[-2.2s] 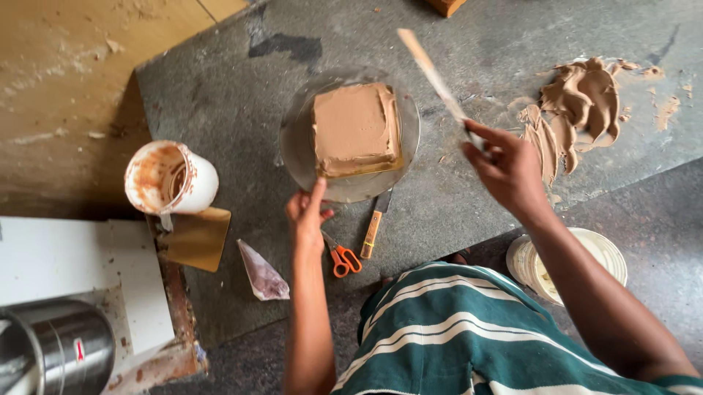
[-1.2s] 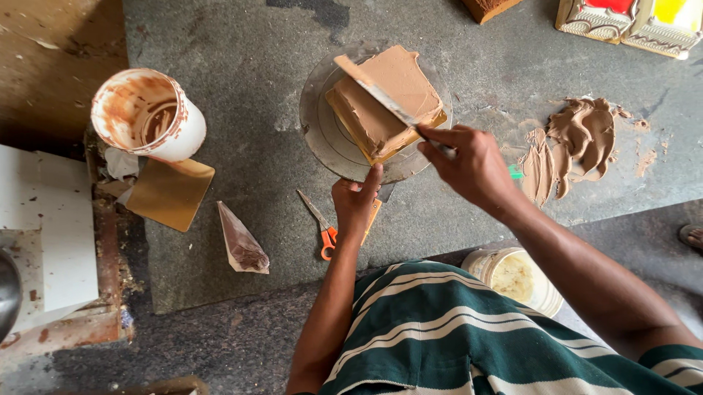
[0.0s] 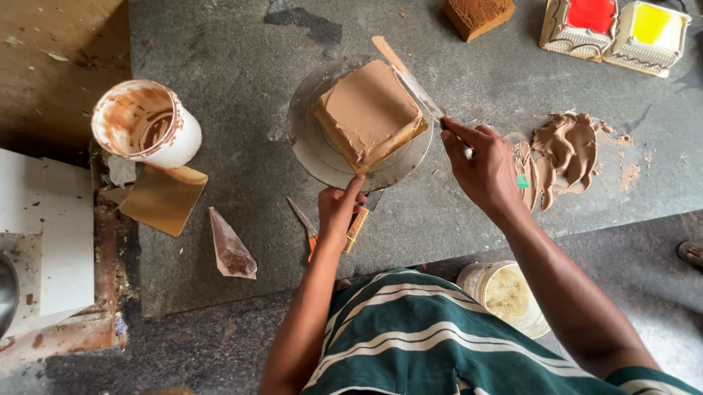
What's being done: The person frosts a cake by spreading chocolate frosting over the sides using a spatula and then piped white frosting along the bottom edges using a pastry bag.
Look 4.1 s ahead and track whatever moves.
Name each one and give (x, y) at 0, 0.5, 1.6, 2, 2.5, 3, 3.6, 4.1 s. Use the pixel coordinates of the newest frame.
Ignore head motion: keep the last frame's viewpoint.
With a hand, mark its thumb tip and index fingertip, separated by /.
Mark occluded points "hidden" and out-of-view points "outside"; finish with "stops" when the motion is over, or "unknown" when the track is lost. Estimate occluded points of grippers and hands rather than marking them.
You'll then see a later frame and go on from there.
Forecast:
square chocolate-frosted cake on gold board: (369, 112) (369, 112) (362, 109) (347, 112) (353, 116) (333, 117) stops
round metal cake turntable: (360, 124) (360, 124) (354, 122) (350, 129) (362, 127) (346, 121) stops
dark-handled frosting spatula: (422, 94) (408, 102) (439, 101) (465, 213) (400, 103) (384, 108) (354, 117) (332, 132)
small green plastic tool: (523, 182) (516, 182) hidden hidden hidden hidden (469, 198) (451, 197)
left hand: (360, 177)/(363, 189) (365, 179)/(365, 199) (377, 175)/(384, 185) (383, 214)/(384, 206) (316, 168)/(317, 170) (336, 181)/(334, 175) (337, 178)/(334, 171) (342, 173)/(339, 167)
right hand: (446, 135)/(446, 117) (436, 139)/(435, 124) (469, 159)/(463, 147) (476, 244)/(476, 237) (422, 152)/(423, 131) (405, 154)/(405, 133) (380, 161)/(380, 137) (356, 172)/(356, 148)

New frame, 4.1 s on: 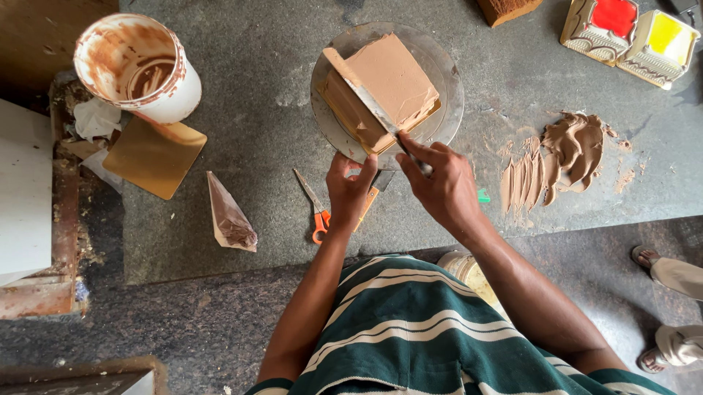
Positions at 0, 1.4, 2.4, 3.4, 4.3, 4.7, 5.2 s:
square chocolate-frosted cake on gold board: (384, 88) (355, 96) (356, 97) (358, 100) (403, 72) stops
round metal cake turntable: (387, 95) (373, 99) (373, 99) (367, 105) (386, 92) stops
dark-handled frosting spatula: (378, 112) (520, 208) (507, 222) (417, 197) stops
long serrated knife with wooden handle: (382, 180) (382, 180) (398, 173) (484, 204) (412, 120) (410, 110) (406, 117)
small green plastic tool: (483, 195) (434, 178) stops
left hand: (374, 158)/(368, 151) (339, 171)/(336, 164) (394, 223)/(384, 201) (386, 170)/(395, 186) (356, 144)/(356, 178) (357, 139)/(341, 169) (356, 139)/(341, 169)
right hand: (401, 159)/(402, 133) (533, 262)/(543, 232) (512, 255)/(514, 255) (487, 225)/(483, 233) (463, 192)/(461, 164) (461, 183)/(457, 155) (455, 183)/(449, 156)

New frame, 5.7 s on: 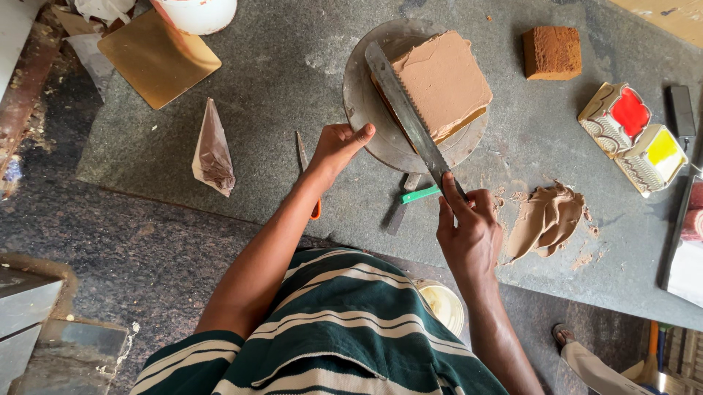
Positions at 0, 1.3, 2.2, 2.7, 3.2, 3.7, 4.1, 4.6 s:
square chocolate-frosted cake on gold board: (437, 88) (437, 88) (427, 99) (434, 98) stops
long serrated knife with wooden handle: (417, 129) (439, 179) (483, 171) (425, 145) (424, 148) (419, 153) (411, 154) (406, 158)
left hand: (373, 129)/(343, 148) (362, 129)/(347, 149) (365, 111)/(352, 141) (361, 108)/(347, 141) (359, 106)/(344, 140) stops
right hand: (444, 201)/(447, 176) (455, 219)/(445, 206) (471, 234)/(479, 226) (450, 212)/(458, 190) (449, 212)/(457, 191) (444, 214)/(449, 197) (437, 216)/(443, 197) (434, 217)/(437, 195)

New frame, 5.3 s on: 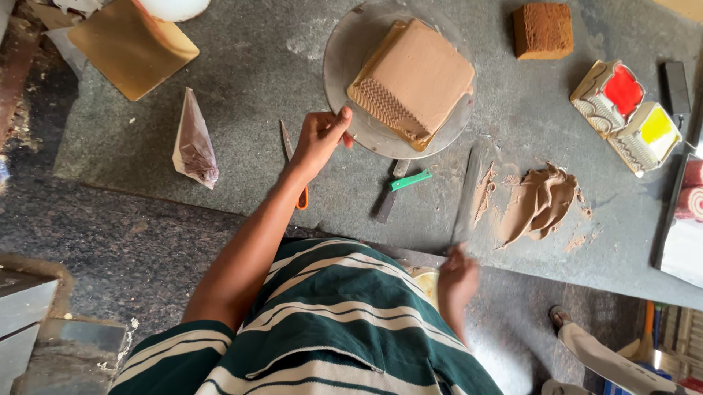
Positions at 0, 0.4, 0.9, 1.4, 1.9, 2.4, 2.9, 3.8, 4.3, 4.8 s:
square chocolate-frosted cake on gold board: (414, 81) (417, 88) (423, 95) (423, 95) (423, 95) (423, 95) (423, 95) (405, 89) (396, 86) (399, 81)
round metal cake turntable: (399, 80) (401, 88) (405, 93) (405, 93) (405, 93) (405, 93) (405, 93) (389, 90) (399, 87) (398, 85)
long serrated knife with wooden handle: (465, 214) (484, 223) (409, 149) (409, 145) (404, 153) (399, 155) (401, 171) (451, 244) (418, 136) (382, 131)
left hand: (347, 112)/(345, 143) (345, 109)/(340, 141) (344, 93)/(325, 128) (343, 94)/(326, 129) (343, 94)/(324, 127) (342, 94)/(323, 128) (336, 98)/(329, 130) (341, 129)/(342, 151) (345, 107)/(338, 140) (349, 118)/(338, 140)
right hand: (457, 248)/(461, 243) (474, 248)/(467, 251) (432, 214)/(440, 193) (434, 212)/(442, 192) (429, 213)/(436, 195) (417, 208)/(424, 191) (432, 216)/(426, 202) (446, 272)/(436, 276) (432, 218)/(444, 201) (403, 205)/(414, 181)

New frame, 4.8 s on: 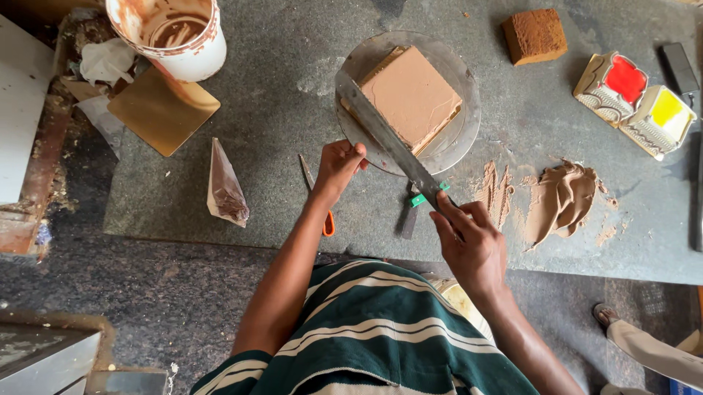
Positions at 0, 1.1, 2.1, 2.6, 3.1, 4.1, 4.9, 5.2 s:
square chocolate-frosted cake on gold board: (409, 99) (409, 99) (412, 108) (423, 104) (434, 92) (439, 106) stops
round metal cake turntable: (408, 103) (408, 103) (417, 111) (426, 110) (431, 110) (432, 124) stops
long serrated knife with wooden handle: (400, 151) (395, 161) (537, 161) (499, 248) (448, 157) (442, 163) (433, 169) (430, 169)
left hand: (366, 144)/(360, 165) (362, 148)/(359, 167) (394, 169)/(389, 178) (358, 134)/(352, 159) (371, 137)/(362, 165) (367, 137)/(360, 167) stops
right hand: (433, 217)/(440, 193) (427, 216)/(431, 195) (524, 224)/(522, 218) (499, 267)/(490, 275) (482, 219)/(487, 198) (474, 214)/(473, 196) (462, 217)/(463, 198) (458, 216)/(457, 199)

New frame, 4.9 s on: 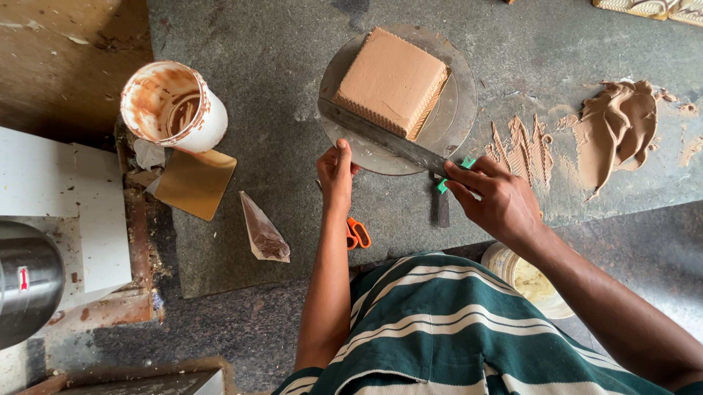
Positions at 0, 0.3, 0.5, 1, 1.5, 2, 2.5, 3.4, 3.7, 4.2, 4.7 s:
square chocolate-frosted cake on gold board: (392, 82) (392, 82) (392, 82) (392, 82) (380, 82) (384, 77) (391, 80) (378, 85) (378, 77) stops
round metal cake turntable: (398, 100) (398, 100) (398, 100) (398, 100) (392, 89) (394, 83) (400, 85) (387, 91) stops
long serrated knife with wooden handle: (404, 148) (403, 149) (404, 153) (441, 169) (543, 114) (501, 178) (496, 206) (560, 168) (539, 189) (513, 127) (401, 172)
small green plastic tool: (453, 177) (453, 177) (453, 177) (453, 177) (453, 177) (453, 177) (453, 177) (453, 177) (453, 177) (453, 177) (434, 167)
left hand: (341, 143)/(350, 167) (342, 142)/(350, 169) (343, 142)/(349, 169) (346, 145)/(352, 164) (384, 150)/(392, 169) (393, 148)/(395, 159) (350, 148)/(357, 156) (309, 142)/(320, 151) (306, 138)/(317, 137) (313, 134)/(327, 147) (334, 132)/(345, 155)
right hand: (448, 186)/(446, 166) (446, 186)/(442, 169) (447, 187)/(441, 168) (492, 196)/(471, 192) (559, 170)/(551, 159) (510, 222)/(510, 215) (527, 252)/(522, 246) (560, 233)/(565, 211) (538, 250)/(537, 219) (499, 183)/(510, 156) (420, 170)/(433, 140)

